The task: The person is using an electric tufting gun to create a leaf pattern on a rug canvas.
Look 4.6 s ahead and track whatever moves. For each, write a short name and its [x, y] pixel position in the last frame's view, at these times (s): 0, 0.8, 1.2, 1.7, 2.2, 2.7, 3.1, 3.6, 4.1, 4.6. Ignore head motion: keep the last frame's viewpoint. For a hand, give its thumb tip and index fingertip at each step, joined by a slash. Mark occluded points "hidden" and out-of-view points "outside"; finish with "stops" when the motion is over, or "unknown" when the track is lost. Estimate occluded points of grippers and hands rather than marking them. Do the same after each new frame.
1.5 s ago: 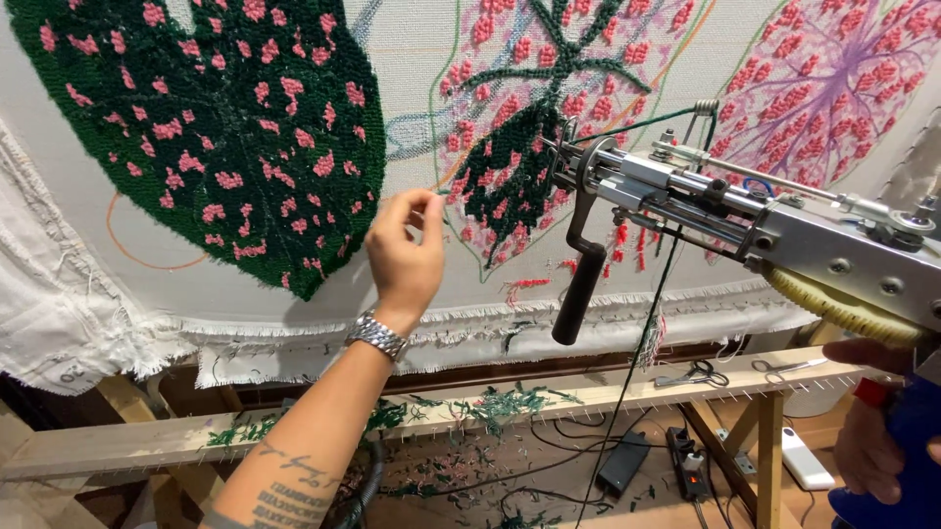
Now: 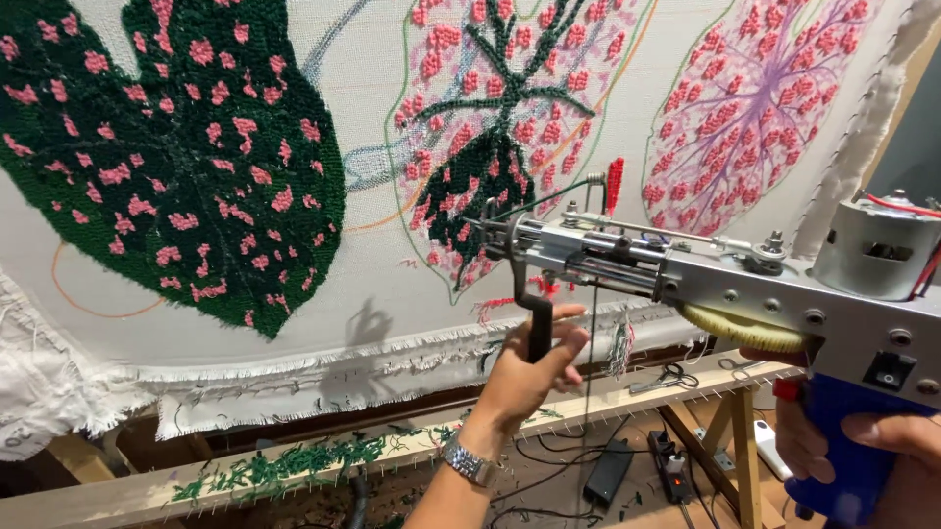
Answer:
silver electric tufting gun with blue handle: [743, 301] [735, 306] [735, 318] [733, 317] [731, 318] [735, 321] [740, 322] [741, 299] [732, 308] [732, 307]
left hand: [582, 340]/[582, 311] [579, 348]/[593, 347] [582, 357]/[596, 351] [583, 363]/[596, 364] [592, 365]/[594, 365] [593, 359]/[595, 358] [588, 348]/[600, 357] [595, 348]/[595, 348] stops
right hand: [855, 433]/[784, 370] [808, 352]/[769, 354] [828, 374]/[757, 377] [834, 373]/[761, 376] [840, 380]/[762, 376] [825, 406]/[762, 398] [830, 401]/[759, 388] [846, 389]/[783, 386] [828, 395]/[784, 388] [829, 398]/[788, 388]

